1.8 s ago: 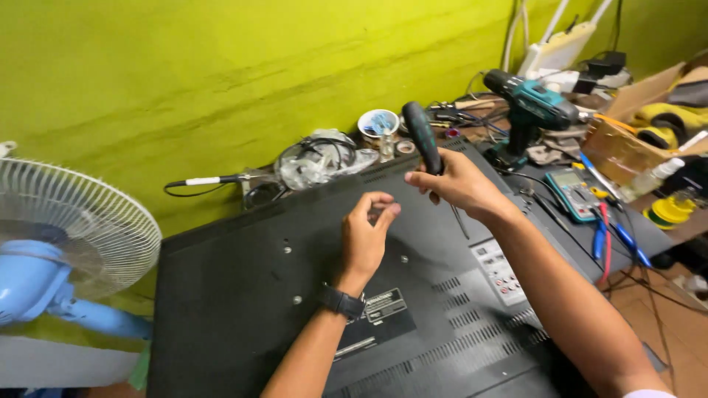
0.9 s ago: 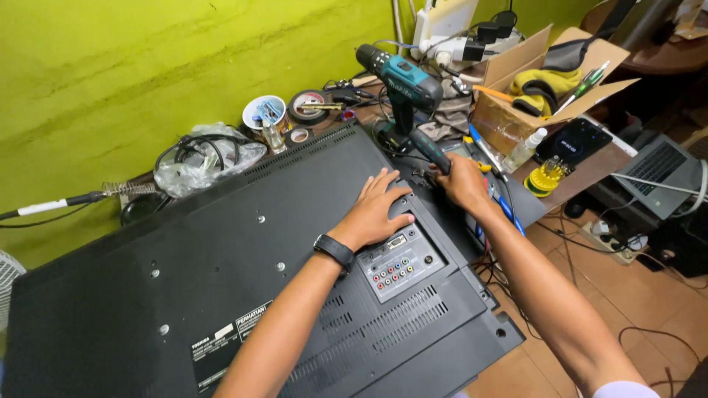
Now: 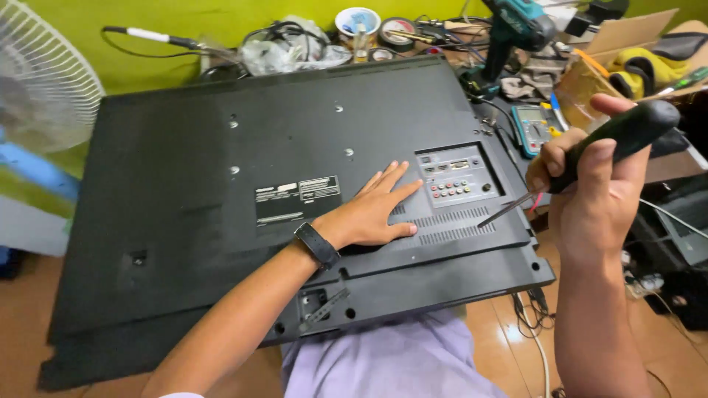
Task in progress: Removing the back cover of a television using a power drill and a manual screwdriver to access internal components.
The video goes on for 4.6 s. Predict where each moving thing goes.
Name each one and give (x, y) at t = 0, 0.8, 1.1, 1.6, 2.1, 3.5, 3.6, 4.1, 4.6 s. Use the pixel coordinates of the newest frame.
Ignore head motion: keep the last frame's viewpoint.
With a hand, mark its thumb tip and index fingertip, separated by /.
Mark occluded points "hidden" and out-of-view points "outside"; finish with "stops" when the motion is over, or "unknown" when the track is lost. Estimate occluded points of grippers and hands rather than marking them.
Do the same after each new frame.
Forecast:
screwdriver with black and green handle: (575, 168) (375, 264) (364, 287) (355, 320) (351, 313) (359, 332) (366, 334) (381, 331) (375, 310)
black plastic cable strap: (326, 306) (331, 299) (331, 294) (326, 294) (325, 309) (332, 332) (329, 328) (314, 308) (313, 301)
left hand: (411, 229)/(418, 182) (324, 307)/(346, 298) (324, 300)/(344, 294) (320, 304)/(339, 297) (330, 324)/(348, 304) (351, 331)/(356, 328) (346, 333)/(352, 327) (322, 328)/(330, 316) (317, 314)/(316, 316)
right hand: (610, 144)/(602, 106) (402, 260)/(372, 228) (358, 299)/(353, 262) (345, 312)/(355, 278) (340, 300)/(344, 276) (364, 297)/(358, 297) (380, 296)/(375, 299) (447, 309)/(432, 320) (448, 295)/(434, 311)

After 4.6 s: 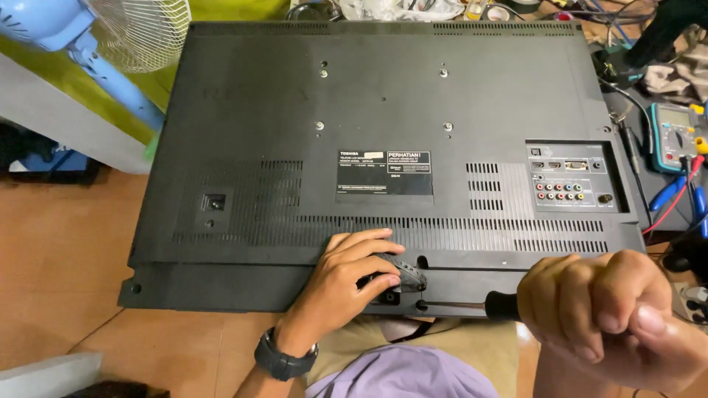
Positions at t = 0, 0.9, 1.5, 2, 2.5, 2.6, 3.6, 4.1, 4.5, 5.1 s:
screwdriver with black and green handle: (514, 306) (568, 291) (432, 283) (482, 266) (519, 253) (515, 258) (454, 220) (446, 188) (358, 213) (127, 230)
black plastic cable strap: (403, 269) (397, 291) stops
left hand: (397, 281)/(394, 283) (359, 269)/(375, 269) (296, 248)/(308, 246) (279, 254)/(289, 252) (298, 258)/(308, 255) (333, 264)/(341, 254) (202, 230)/(177, 211) (154, 259)/(149, 239) (150, 275)/(149, 247) (144, 280)/(156, 250)
right hand: (638, 314)/(614, 330) (678, 317)/(695, 334) (549, 301)/(541, 292) unknown

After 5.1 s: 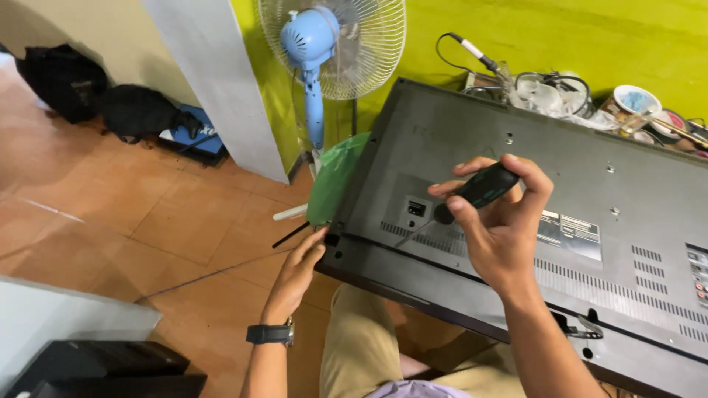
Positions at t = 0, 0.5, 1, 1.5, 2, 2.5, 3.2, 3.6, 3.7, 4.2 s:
screwdriver with black and green handle: (459, 202) (386, 207) (382, 200) (355, 201) (337, 223) (336, 213) (344, 215) (332, 208) (333, 209) (342, 213)
left hand: (320, 249)/(326, 229) (318, 251)/(325, 233) (319, 262)/(332, 236) (318, 261)/(328, 238) (320, 259)/(326, 238) (343, 247)/(346, 238) (345, 241)/(342, 239) (344, 238)/(336, 239) (346, 239)/(337, 241) (346, 240)/(342, 246)
right hand: (448, 205)/(503, 164) (382, 221)/(420, 184) (388, 215)/(420, 175) (355, 222)/(381, 178) (341, 238)/(347, 216) (332, 207)/(338, 187) (339, 210)/(327, 202) (322, 176)/(321, 185) (319, 179)/(314, 189) (343, 179)/(326, 187)

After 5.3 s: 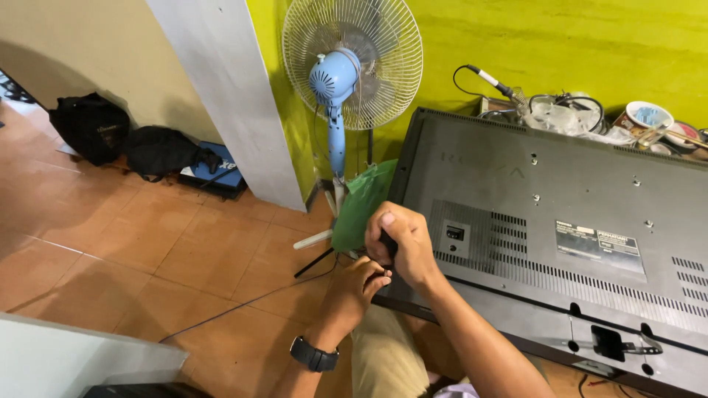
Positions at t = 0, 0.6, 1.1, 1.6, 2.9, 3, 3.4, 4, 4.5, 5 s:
screwdriver with black and green handle: (387, 245) (383, 244) (373, 251) (371, 246) (374, 239) (372, 236) (378, 245) (387, 249) (386, 243) (388, 253)
left hand: (386, 280)/(386, 279) (380, 274)/(389, 262) (378, 259)/(377, 254) (377, 267)/(380, 256) (385, 254)/(379, 230) (384, 260)/(387, 227) (392, 263)/(380, 229) (384, 263)/(394, 266) (386, 264)/(385, 267) (387, 264)/(395, 241)
right hand: (386, 218)/(378, 232) (379, 208)/(375, 242) (372, 215)/(367, 224) (370, 217)/(367, 215) (357, 229)/(354, 212) (352, 236)/(361, 193) (387, 233)/(371, 217) (392, 232)/(376, 211) (377, 231)/(383, 196) (395, 238)/(370, 225)

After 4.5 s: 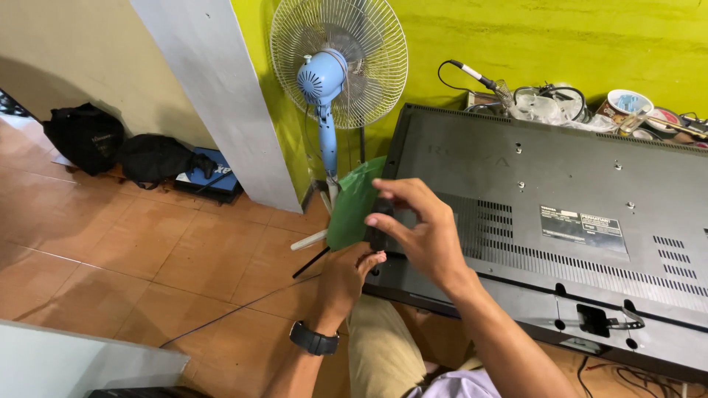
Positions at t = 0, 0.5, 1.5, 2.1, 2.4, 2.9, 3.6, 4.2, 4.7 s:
screwdriver with black and green handle: (378, 232) (380, 240) (373, 234) (381, 238) (375, 237) (384, 237) (380, 228) (395, 224) (475, 197)
small metal screw: hidden hidden hidden hidden hidden hidden hidden (379, 270) (430, 253)
left hand: (380, 254)/(379, 257) (380, 252)/(387, 230) (396, 236)/(380, 216) (376, 253)/(384, 256) (387, 259)/(373, 253) (384, 267)/(373, 263) (386, 268)/(370, 267) (360, 264)/(375, 255) (420, 260)/(425, 251)
right hand: (368, 219)/(373, 185) (385, 223)/(361, 212) (377, 227)/(357, 210) (387, 223)/(361, 202) (370, 233)/(353, 209) (362, 238)/(355, 206) (364, 237)/(362, 204) (379, 228)/(379, 193) (473, 178)/(475, 149)

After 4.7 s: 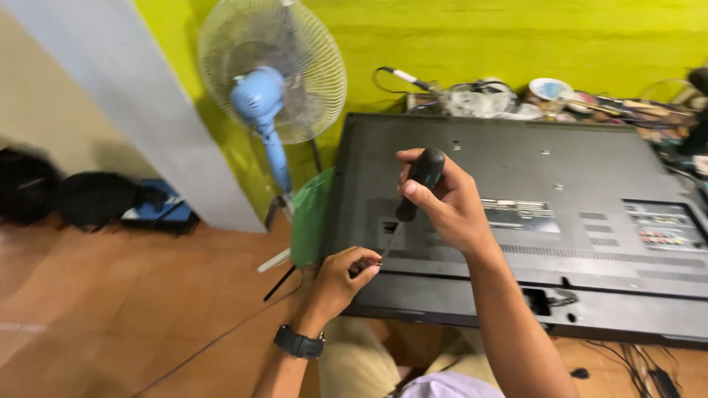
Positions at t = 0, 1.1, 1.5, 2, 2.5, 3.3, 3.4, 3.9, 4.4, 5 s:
screwdriver with black and green handle: (409, 205) outside outside outside (550, 90) (431, 88) (411, 85) (342, 120) (355, 82) (374, 79)
left hand: (375, 269)/(380, 259) outside (680, 213)/(688, 212) (567, 187)/(569, 182) (454, 180)/(448, 159) (391, 147)/(386, 139) (372, 141)/(366, 135) (327, 157)/(328, 154) (349, 177)/(348, 173) (356, 162)/(347, 166)
right hand: (403, 187)/(403, 158) outside (696, 209)/outside outside (588, 50)/(593, 38) (453, 22)/(451, 15) (428, 23)/(425, 14) (324, 73)/(326, 70) (355, 81)/(361, 79) (376, 78)/(379, 78)

